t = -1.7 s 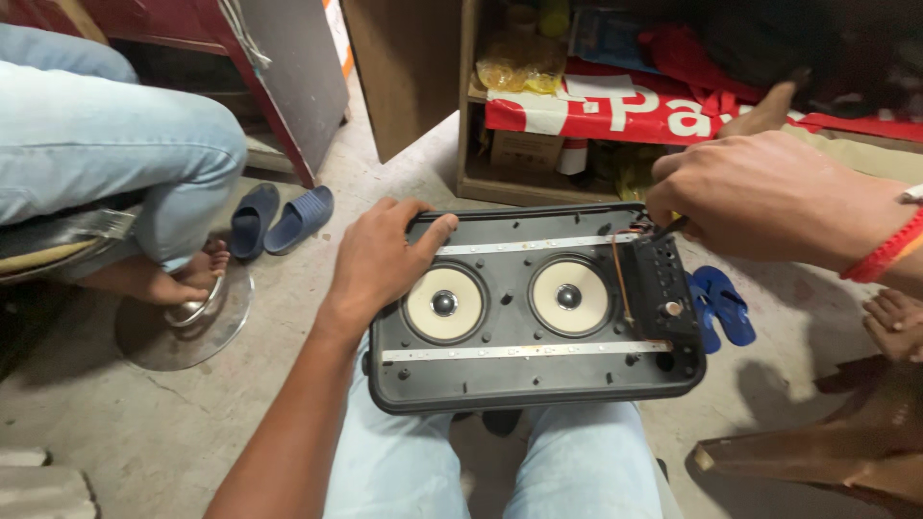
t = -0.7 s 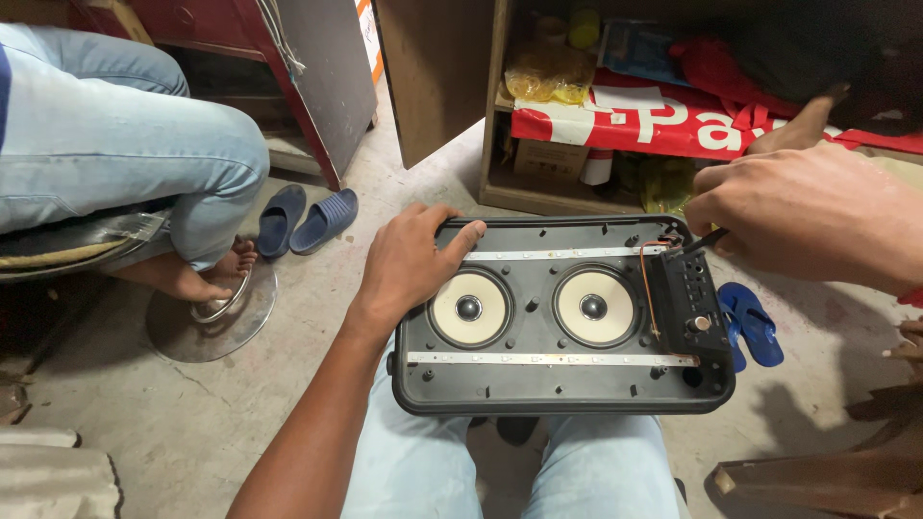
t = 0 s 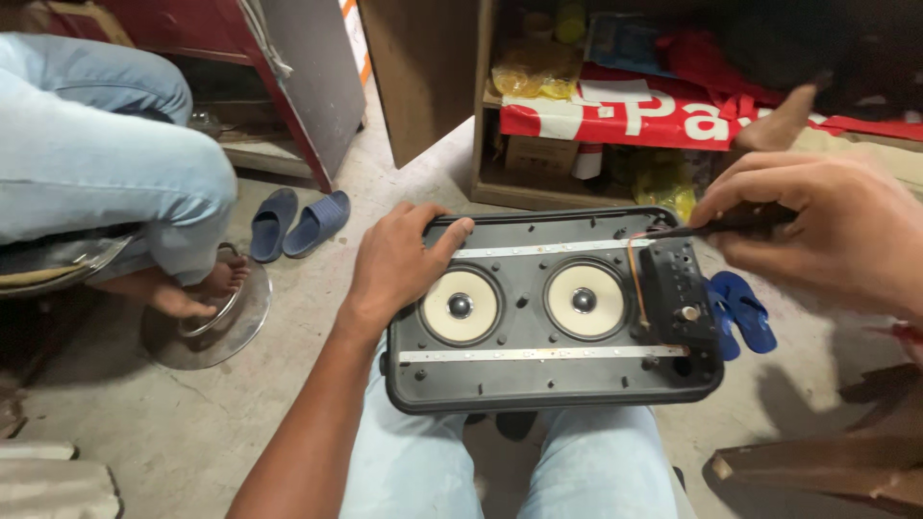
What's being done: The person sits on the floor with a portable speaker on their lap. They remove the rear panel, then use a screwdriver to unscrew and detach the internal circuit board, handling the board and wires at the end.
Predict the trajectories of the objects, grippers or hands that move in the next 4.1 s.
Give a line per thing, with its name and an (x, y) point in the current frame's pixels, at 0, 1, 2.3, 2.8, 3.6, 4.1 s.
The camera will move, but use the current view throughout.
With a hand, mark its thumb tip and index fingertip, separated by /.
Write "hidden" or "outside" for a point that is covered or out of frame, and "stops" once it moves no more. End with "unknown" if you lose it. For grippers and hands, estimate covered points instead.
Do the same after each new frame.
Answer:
large black twin-driver speaker: (549, 308) (545, 313) (532, 315) (534, 314) (549, 314) (529, 315)
black screwdriver: (721, 225) (806, 323) (775, 313) (774, 306) (801, 311) (750, 310)
right hand: (712, 242)/(700, 211) (795, 333)/(877, 310) (762, 306)/(841, 288) (828, 299)/(801, 286) (871, 305)/(803, 291) (803, 297)/(739, 314)

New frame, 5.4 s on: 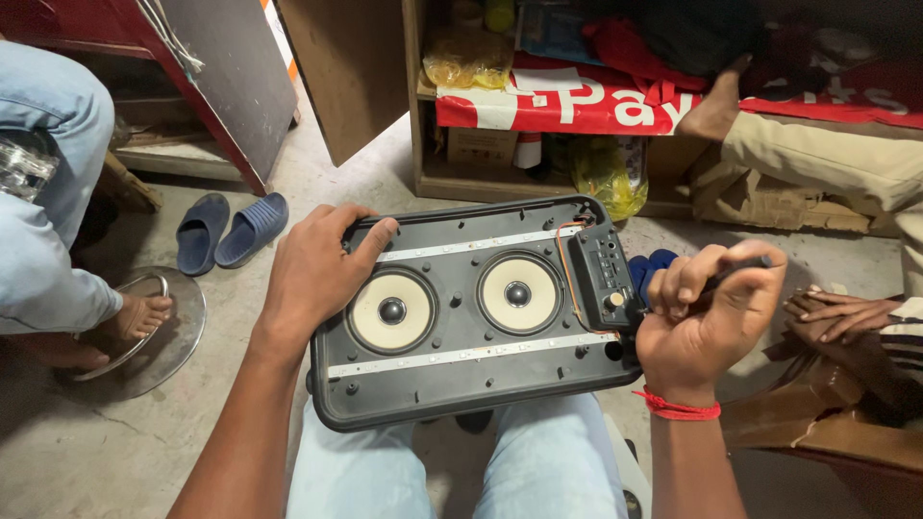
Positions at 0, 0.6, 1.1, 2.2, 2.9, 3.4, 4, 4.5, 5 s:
black screwdriver: (710, 287) (711, 287) (714, 289) (706, 300) (683, 294) (681, 296) (667, 271) (660, 279) (647, 264)
right hand: (780, 288)/(727, 262) (781, 281)/(716, 276) (797, 287)/(727, 276) (795, 286)/(704, 316) (762, 280)/(682, 310) (757, 275)/(676, 303) (720, 262)/(656, 276) (716, 279)/(661, 267) (670, 258)/(629, 259)

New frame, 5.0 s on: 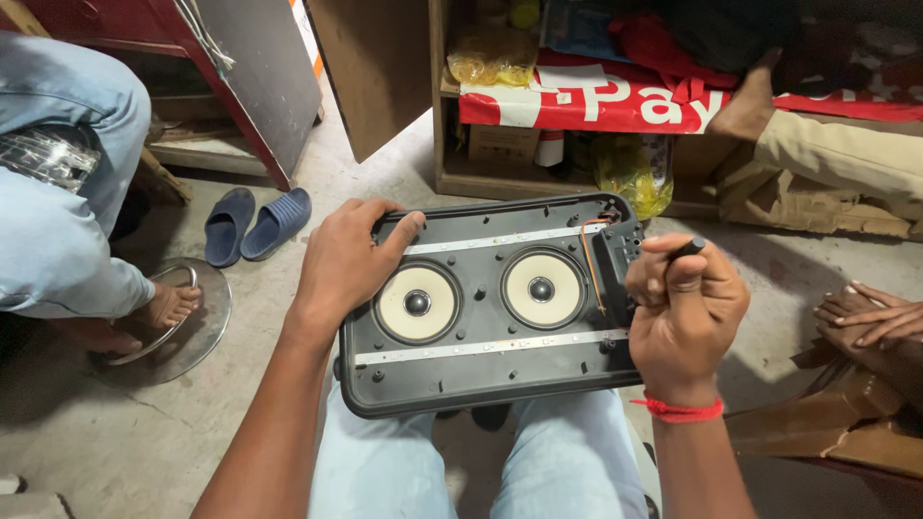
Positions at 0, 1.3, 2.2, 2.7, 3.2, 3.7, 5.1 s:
large black twin-driver speaker: (502, 303) (499, 303) (495, 323) (505, 326) (510, 338) (513, 338) (498, 339)
black screwdriver: (672, 264) (672, 263) (696, 345) (663, 272) (670, 280) hidden (656, 275)
small red speaker with loop handle: hidden hidden hidden hidden outside outside (348, 98)
left hand: (418, 220)/(400, 215) (409, 232)/(398, 216) (397, 234)/(399, 228) (397, 228)/(394, 230) (388, 243)/(381, 244) (107, 199)/(140, 158) (329, 153)/(381, 87)
right hand: (697, 258)/(653, 258) (723, 241)/(676, 233) (652, 333)/(668, 357) (669, 267)/(645, 270) (641, 279)/(625, 283) (639, 274)/(627, 282) (632, 272)/(615, 276)

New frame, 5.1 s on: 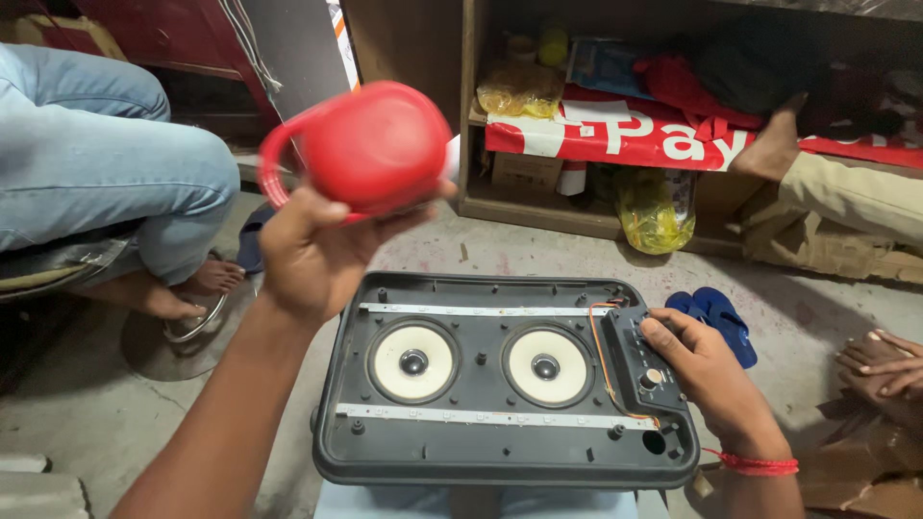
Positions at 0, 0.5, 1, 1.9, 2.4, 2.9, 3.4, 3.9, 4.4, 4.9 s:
large black twin-driver speaker: (505, 379) (510, 383) (506, 383) (506, 383) (482, 387) (457, 377) (467, 382) (471, 381) (486, 387) (490, 390)
black screwdriver: (674, 330) (684, 328) (576, 265) (539, 275) hidden hidden hidden (701, 441) (776, 358) (727, 371)
small red speaker with loop handle: (368, 148) (475, 268) (485, 277) (483, 254) (740, 239) outside outside outside stops
left hand: (343, 203)/(401, 139) (424, 227)/(467, 244) (452, 252)/(497, 256) (498, 340)/(496, 217) (484, 336)/(468, 263) (461, 309)/(462, 262) (467, 311)/(460, 259) (473, 322)/(466, 262) (476, 375)/(502, 295) (470, 401)/(510, 304)
right hand: (649, 325)/(631, 326) (653, 323)/(646, 314) (521, 342)/(541, 197) (488, 331)/(497, 212) (691, 271)/(735, 225) outside (629, 516)/(653, 486) (682, 420)/(693, 400) (781, 348)/(860, 317) (726, 368)/(793, 324)

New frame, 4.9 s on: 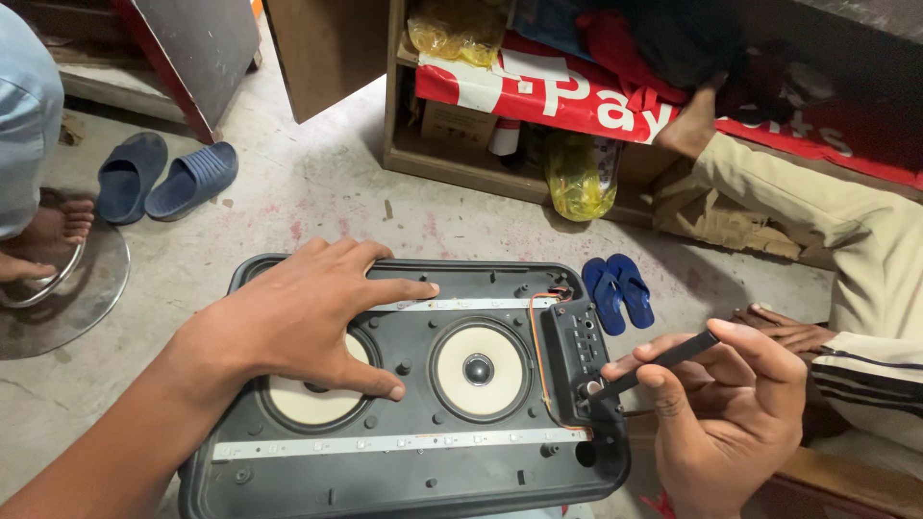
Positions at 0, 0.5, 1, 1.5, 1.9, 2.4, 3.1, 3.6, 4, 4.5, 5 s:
large black twin-driver speaker: (411, 386) (410, 382) (413, 371) stops
black screwdriver: (652, 366) (637, 356) (623, 359) (613, 346) (598, 331) (589, 336) (598, 348) (613, 347) (602, 342) stops
left hand: (389, 401)/(435, 289) (387, 381)/(429, 283) (392, 367)/(420, 274) (390, 352)/(417, 261) (389, 348)/(416, 262) (388, 357)/(415, 269) stops
right hand: (651, 362)/(717, 322) (635, 353)/(698, 312) (622, 359)/(676, 320) (622, 344)/(677, 297) (592, 336)/(631, 287) (595, 316)/(590, 296) (584, 338)/(624, 309) (631, 328)/(655, 295) (594, 332)/(632, 288) (594, 329)/(635, 276) (596, 335)/(640, 285)

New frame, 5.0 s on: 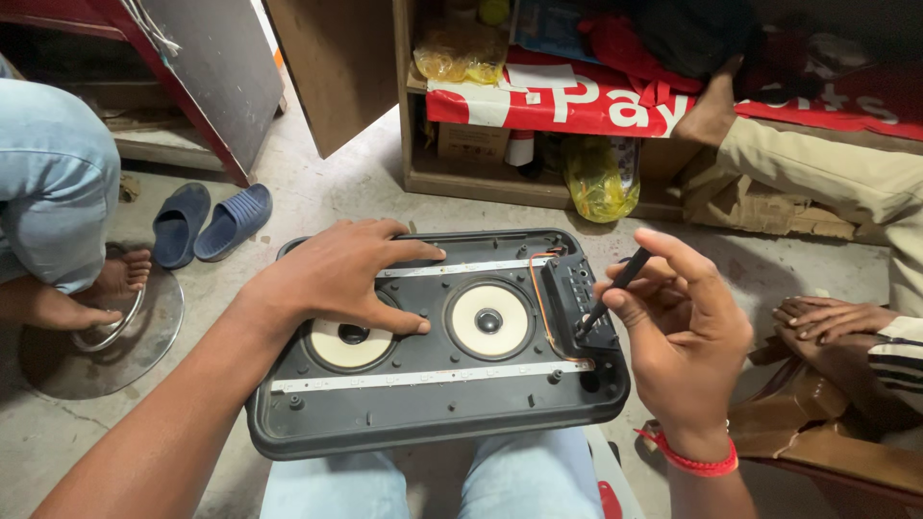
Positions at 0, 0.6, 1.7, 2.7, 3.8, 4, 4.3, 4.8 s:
black screwdriver: (613, 291) (615, 293) (619, 297) (627, 299) (599, 338) (592, 338) (588, 341) (679, 323)
right hand: (607, 288)/(642, 234) (591, 307)/(643, 236) (601, 310)/(652, 255) (625, 303)/(667, 256) (611, 348)/(579, 331) (603, 349)/(580, 332) (603, 343)/(573, 331) (646, 329)/(642, 312)

